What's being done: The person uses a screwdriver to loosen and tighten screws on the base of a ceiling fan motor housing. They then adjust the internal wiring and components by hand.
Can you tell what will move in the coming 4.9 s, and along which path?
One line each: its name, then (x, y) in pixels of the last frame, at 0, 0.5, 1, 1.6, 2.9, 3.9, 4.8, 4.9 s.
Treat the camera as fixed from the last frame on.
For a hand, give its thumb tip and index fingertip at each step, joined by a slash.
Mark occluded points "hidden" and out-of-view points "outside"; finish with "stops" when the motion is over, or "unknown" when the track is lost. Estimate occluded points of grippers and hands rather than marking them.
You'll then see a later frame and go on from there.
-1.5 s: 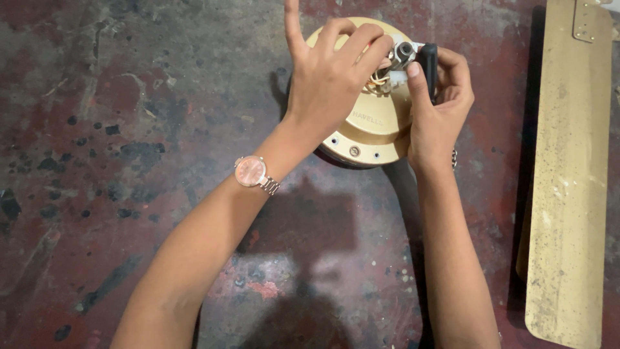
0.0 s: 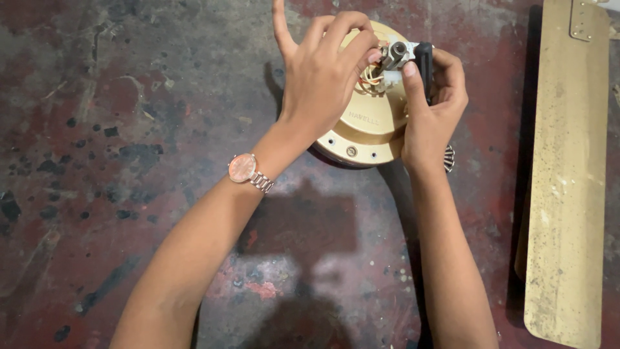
left hand: (377, 49)/(370, 46) (382, 57)/(379, 40) (381, 57)/(379, 46) (375, 58)/(378, 45) (383, 55)/(380, 38) (375, 52)/(375, 37) (360, 36)/(358, 33) (361, 37)/(359, 35)

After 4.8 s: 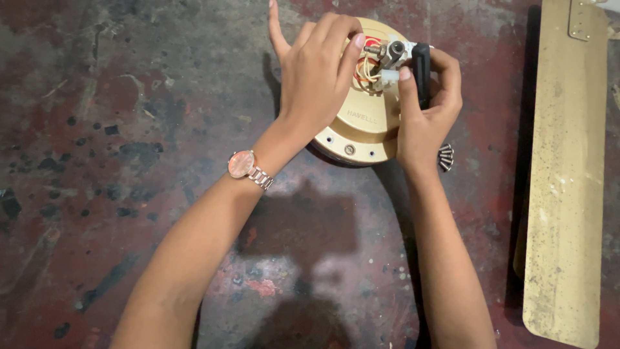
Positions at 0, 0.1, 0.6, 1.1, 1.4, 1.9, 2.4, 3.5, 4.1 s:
left hand: (359, 35)/(357, 33) (360, 37)/(358, 35) (359, 60)/(351, 34) (375, 77)/(358, 37) (373, 74)/(361, 42) (372, 73)/(363, 38) (377, 60)/(372, 36) (387, 51)/(377, 49) (382, 49)/(375, 51)
right hand: (405, 69)/(419, 56) (403, 70)/(418, 57) (405, 69)/(420, 52) (401, 70)/(415, 60) (399, 71)/(412, 70) (397, 71)/(416, 72) (403, 73)/(415, 67) (399, 71)/(406, 66) (398, 73)/(405, 69)

